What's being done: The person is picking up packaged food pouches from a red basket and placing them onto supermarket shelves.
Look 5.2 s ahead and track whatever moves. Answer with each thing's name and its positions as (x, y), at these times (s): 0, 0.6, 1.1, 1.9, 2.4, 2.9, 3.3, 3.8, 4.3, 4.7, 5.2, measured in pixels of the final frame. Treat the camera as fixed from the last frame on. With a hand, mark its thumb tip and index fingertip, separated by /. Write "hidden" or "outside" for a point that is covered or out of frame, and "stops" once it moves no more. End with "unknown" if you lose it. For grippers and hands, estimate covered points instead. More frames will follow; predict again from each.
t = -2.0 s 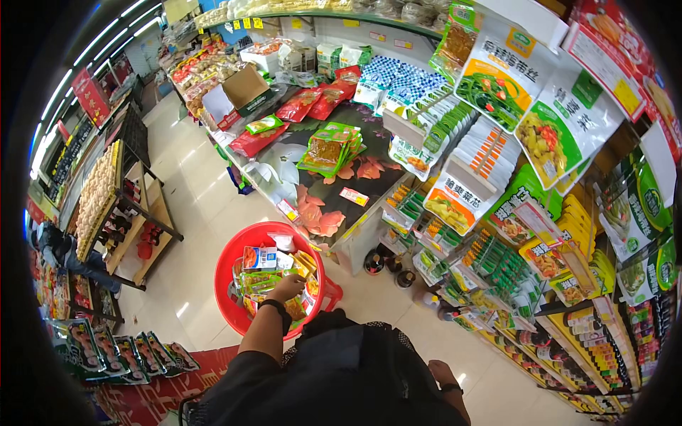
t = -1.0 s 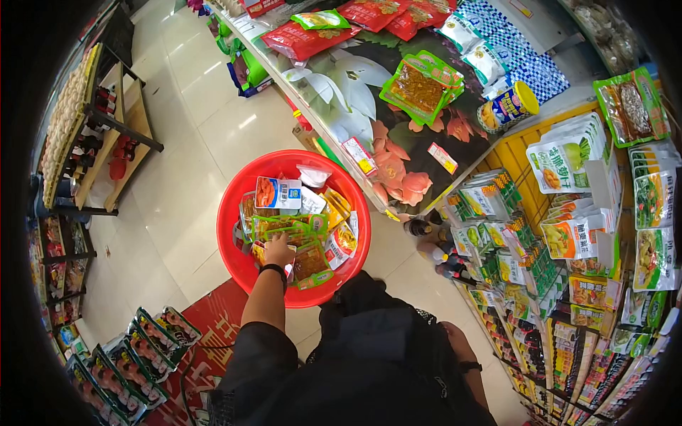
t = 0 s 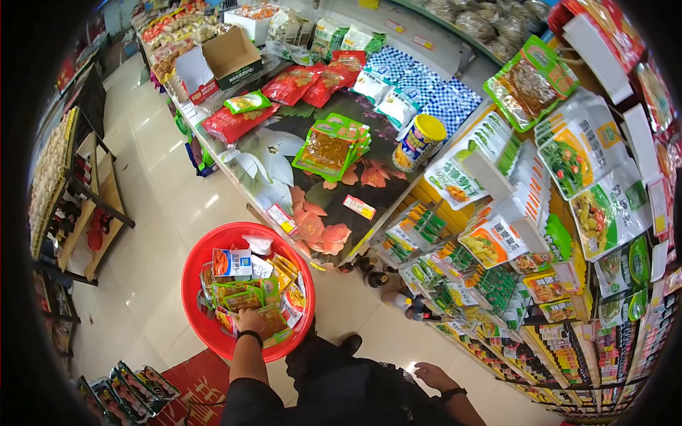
green pouch of pickled beans: (244, 302) (284, 320) (448, 339) (477, 334) (471, 361) (482, 363) (487, 361) (497, 337) (510, 191) (500, 117) (405, 102)
left hand: (263, 319)/(256, 316) (285, 337)/(282, 322) (431, 386)/(441, 361) (431, 355)/(436, 342) (465, 365)/(470, 344) (465, 362)/(463, 351) (471, 362)/(471, 351) (476, 333)/(479, 324) (494, 191)/(477, 159) (472, 106)/(466, 89) (418, 79)/(450, 94)
right hand: (417, 371)/(415, 367) (414, 355)/(410, 352) (442, 349)/(430, 330) (479, 334)/(470, 333) (474, 370)/(475, 364) (505, 368)/(506, 365) (506, 363)/(506, 361) (525, 344)/(526, 339) (594, 305)/(596, 299) (590, 283)/(592, 278) (591, 265)/(590, 261)

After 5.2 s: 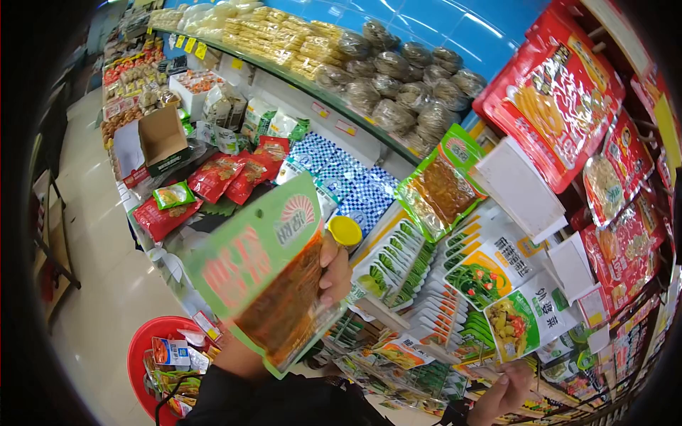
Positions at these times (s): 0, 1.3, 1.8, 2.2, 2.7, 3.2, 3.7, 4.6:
green pouch of pickled beans: (275, 279) (416, 252) (436, 229) (434, 227) (434, 230) (434, 228) (425, 221) (440, 195)
white price label holder: (519, 186) (548, 172) (544, 180) (541, 183) (538, 184) (542, 182) (537, 186) (523, 190)
left hand: (289, 247)/(326, 260) (373, 194)/(375, 208) (405, 170)/(405, 183) (407, 166)/(406, 179) (411, 166)/(406, 178) (412, 164)/(408, 176) (410, 156)/(401, 167) (405, 167)/(402, 167)
right hand: (506, 375)/(505, 370) (503, 311)/(569, 217) (490, 311)/(565, 225) (487, 307)/(558, 224) (482, 308)/(553, 229) (485, 313)/(561, 231) (476, 321)/(555, 236) (470, 347)/(532, 279)

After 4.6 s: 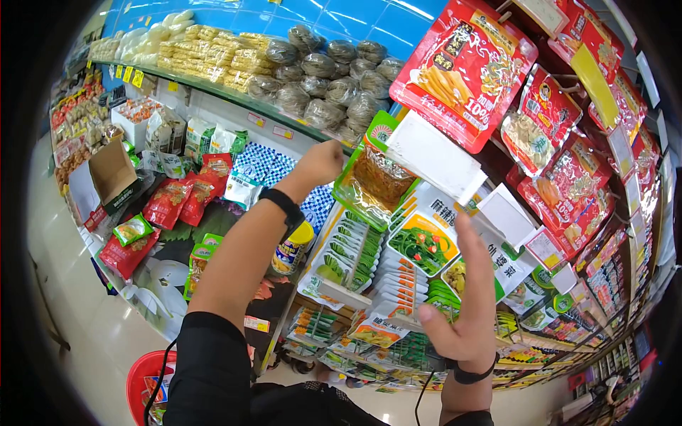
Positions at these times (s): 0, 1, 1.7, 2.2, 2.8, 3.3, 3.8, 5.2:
left hand: (339, 159)/(337, 159) (208, 401)/(208, 398) outside (209, 424)/(205, 419) outside outside outside outside
right hand: (422, 302)/(460, 229) (370, 420)/(367, 415) (377, 425)/(374, 422) outside outside outside outside (424, 419)/(402, 412)

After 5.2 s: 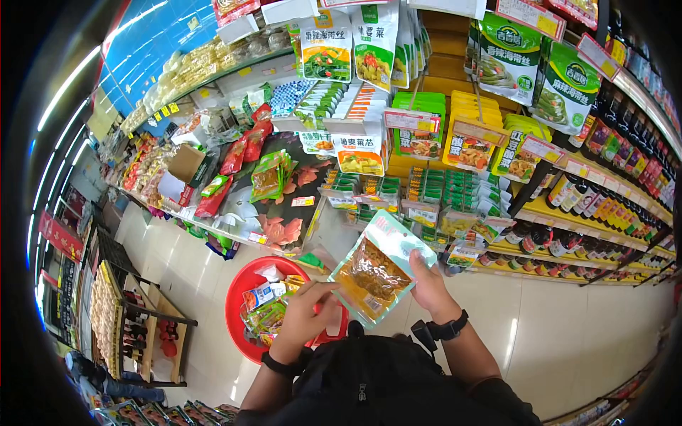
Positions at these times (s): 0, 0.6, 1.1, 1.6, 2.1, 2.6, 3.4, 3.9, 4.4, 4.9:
green pouch of pickled beans: (378, 269) (348, 255) (361, 276) (375, 288) (377, 288) (304, 266) (274, 204) (249, 169) (229, 158) (234, 158)
left hand: (338, 303)/(342, 286) (345, 280)/(339, 255) (344, 286)/(346, 267) (358, 296)/(364, 280) (358, 297)/(362, 279) (289, 281)/(290, 265) (265, 216)/(266, 208) (237, 180)/(240, 173) (217, 170)/(221, 160) (222, 170)/(225, 159)
right hand: (414, 252)/(397, 246) (389, 274)/(390, 236) (394, 278)/(393, 272) (405, 294)/(400, 275) (411, 295)/(404, 278) (492, 190)/(500, 159) (460, 128)/(465, 113) (452, 125)/(460, 117) (442, 120)/(456, 118) (451, 124)/(462, 115)

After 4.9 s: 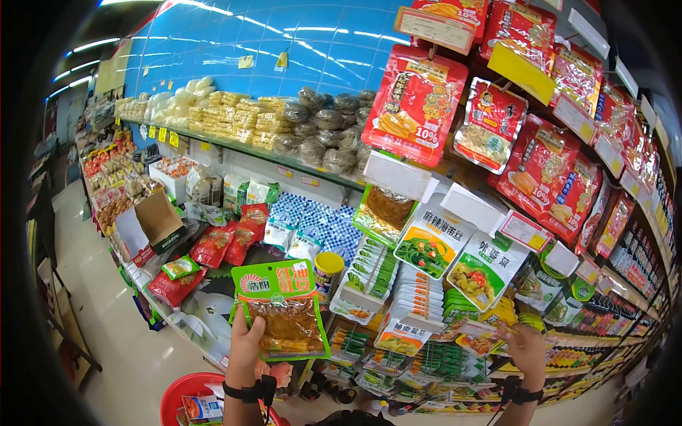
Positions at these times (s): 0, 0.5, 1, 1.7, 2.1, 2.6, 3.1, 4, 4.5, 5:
green pouch of pickled beans: (280, 310) (297, 313) (348, 282) (381, 242) (375, 244) (377, 218) (386, 212) (380, 206) stops
left hand: (261, 318)/(257, 297) (276, 322)/(271, 297) (319, 283)/(311, 248) (363, 227)/(354, 204) (352, 221)/(347, 201) (364, 196)/(355, 178) (372, 194)/(367, 183) (235, 370)/(236, 368) outside outside
right hand: (510, 337)/(516, 329) (455, 321)/(450, 273) (435, 252)/(440, 184) (439, 247)/(445, 185) (437, 248)/(445, 187) (439, 297)/(451, 224) (478, 368)/(483, 314) (474, 385)/(468, 356) (480, 421)/(466, 401) outside/(447, 416)

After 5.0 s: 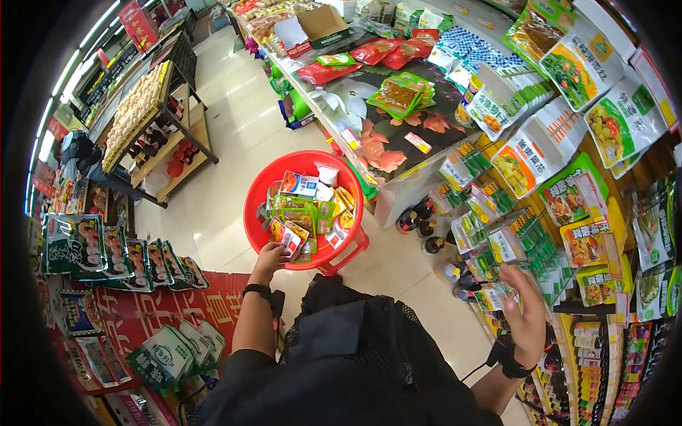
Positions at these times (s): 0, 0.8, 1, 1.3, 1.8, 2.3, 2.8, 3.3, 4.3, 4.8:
green pouch of pickled vegetables: (299, 222) (299, 222) (300, 220) (304, 224) (304, 230) (312, 212) (314, 234) (349, 267) (459, 285) (453, 250)
left hand: (283, 246)/(286, 245) (288, 219)/(289, 221) (292, 212)/(292, 209) (298, 214)/(299, 206) (302, 225)/(303, 224) (304, 206)/(308, 203) (300, 211)/(304, 209) (335, 244)/(344, 240) (454, 261)/(463, 252) (409, 228)/(422, 204)
right hand: (506, 301)/(510, 269) (409, 232)/(424, 205) (392, 230)/(410, 209) (371, 235)/(389, 216) (342, 223)/(364, 210) (322, 237)/(339, 221) (307, 248)/(328, 224) (343, 278)/(357, 261) (478, 297)/(480, 282) (484, 268)/(481, 271)

